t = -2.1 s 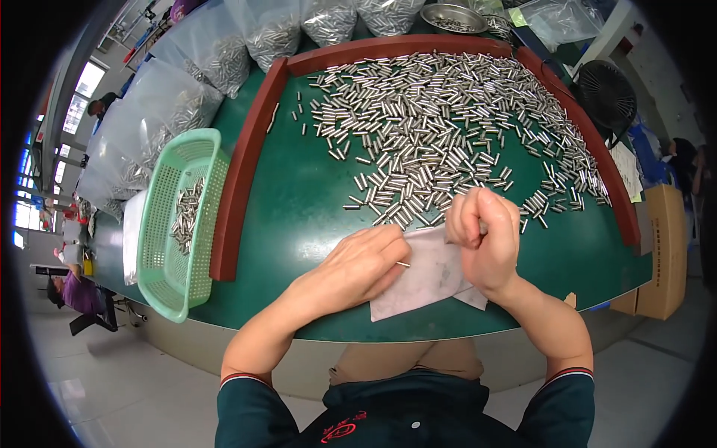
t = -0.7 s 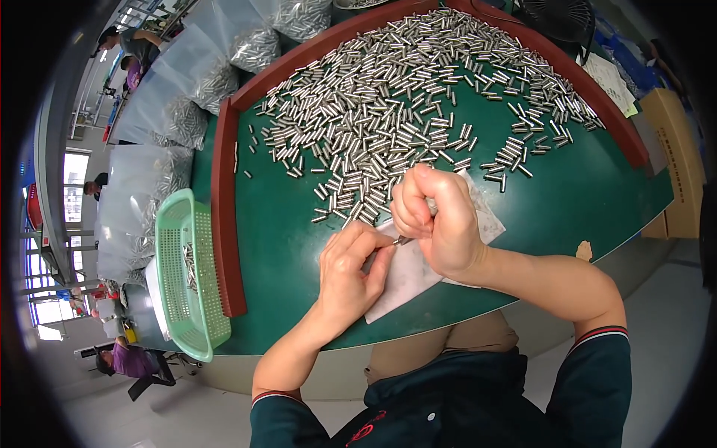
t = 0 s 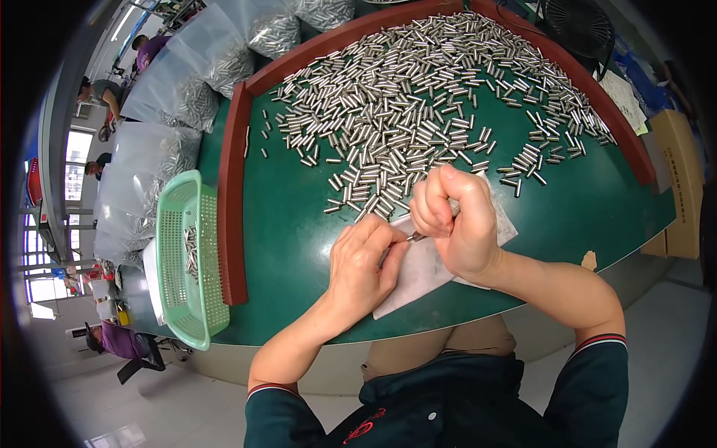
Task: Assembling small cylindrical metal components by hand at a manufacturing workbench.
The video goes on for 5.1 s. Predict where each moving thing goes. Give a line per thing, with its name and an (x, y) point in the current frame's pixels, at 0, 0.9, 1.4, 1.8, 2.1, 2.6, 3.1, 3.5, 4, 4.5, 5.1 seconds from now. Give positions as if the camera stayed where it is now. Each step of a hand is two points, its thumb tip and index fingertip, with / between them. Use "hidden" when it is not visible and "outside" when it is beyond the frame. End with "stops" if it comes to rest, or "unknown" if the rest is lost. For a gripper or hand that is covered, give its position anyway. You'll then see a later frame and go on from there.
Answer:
small metal cylinder: (408, 239) (390, 225) (356, 210) (347, 208) hidden hidden hidden hidden hidden hidden hidden
small metal cylinder: hidden hidden hidden hidden hidden (337, 211) (316, 208) (338, 205) (338, 206) (322, 207) hidden
left hand: (398, 247)/(394, 244) (386, 229)/(379, 222) (345, 205)/(363, 199) (338, 204)/(358, 195) (276, 196)/(286, 212) (333, 216)/(326, 213) (308, 203)/(316, 209) (331, 208)/(337, 206) (333, 206)/(343, 207) (306, 189)/(330, 202) (341, 212)/(334, 197)

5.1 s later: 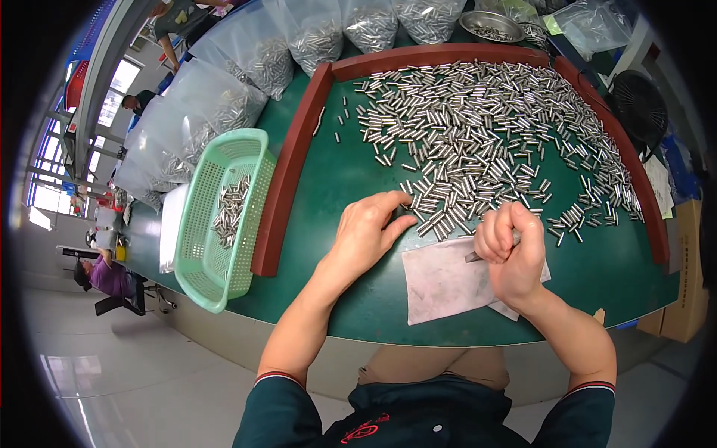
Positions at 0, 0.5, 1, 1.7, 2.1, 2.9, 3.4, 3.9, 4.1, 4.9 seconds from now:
small metal cylinder: (408, 209) (408, 204) (410, 209) (370, 208) hidden hidden hidden hidden hidden hidden
small metal cylinder: hidden hidden hidden hidden (409, 201) (399, 202) (372, 205) hidden hidden hidden
left hand: (403, 218)/(402, 202) (397, 203)/(399, 204) (405, 212)/(416, 206) (374, 187)/(384, 206) (403, 207)/(395, 201) (393, 198)/(402, 200) (365, 174)/(378, 197) (401, 205)/(406, 199) (398, 207)/(397, 203) (404, 207)/(411, 208)

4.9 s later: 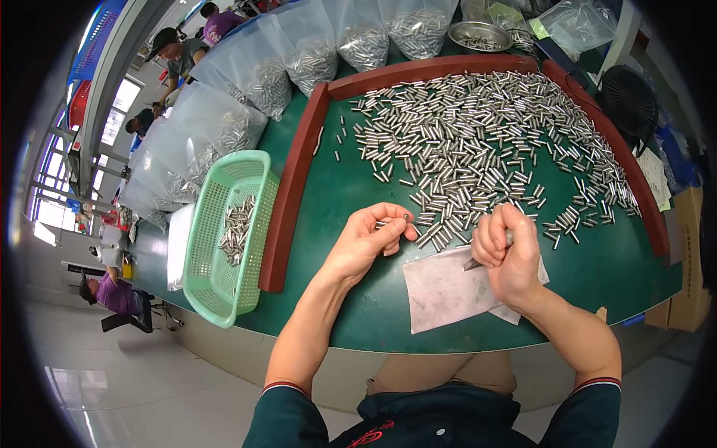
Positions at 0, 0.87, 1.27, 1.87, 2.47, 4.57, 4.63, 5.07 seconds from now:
small metal hand tool: (470, 264) (471, 270) (471, 271) (464, 269) (463, 271) (467, 274) (467, 274) (461, 277)
small metal cylinder: (407, 218) (452, 273) (452, 274) (452, 270) (359, 217) hidden hidden hidden
left hand: (402, 219)/(409, 220) (443, 277)/(436, 277) (442, 278)/(434, 278) (444, 277)/(435, 273) (362, 196)/(372, 215) (436, 286)/(433, 279) stops
right hand: (503, 205)/(502, 246) (502, 221)/(496, 262) (502, 223)/(495, 264) (486, 233)/(487, 269) (490, 228)/(493, 266) (490, 227)/(491, 265) (488, 227)/(491, 266) (478, 242)/(480, 279)

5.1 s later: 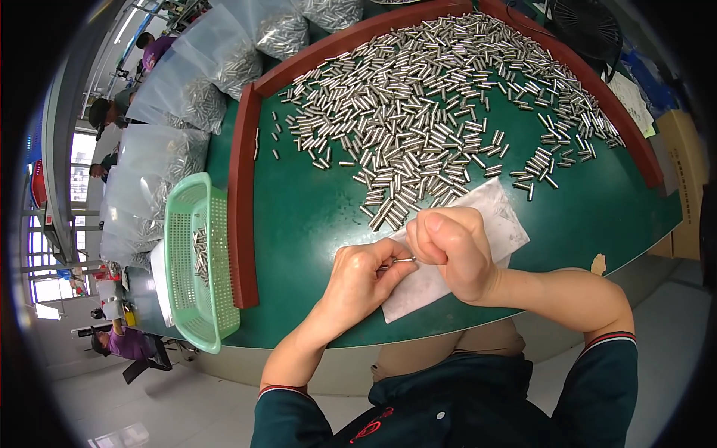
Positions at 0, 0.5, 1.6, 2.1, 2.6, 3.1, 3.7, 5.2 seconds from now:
small metal hand tool: (419, 259) (431, 243) hidden (428, 246) (425, 254) (427, 248) stops
small metal cylinder: (404, 260) (413, 251) (414, 251) (415, 251) (414, 252) (418, 247) (366, 219) (361, 210)
left hand: (408, 267)/(399, 261) (413, 264)/(404, 248) (409, 261)/(402, 257) (409, 261)/(405, 256) (410, 260)/(404, 257) (404, 258)/(400, 255) (354, 215)/(364, 223) (355, 214)/(356, 218)
right hand: (429, 216)/(444, 256) (450, 186)/(460, 232) unknown

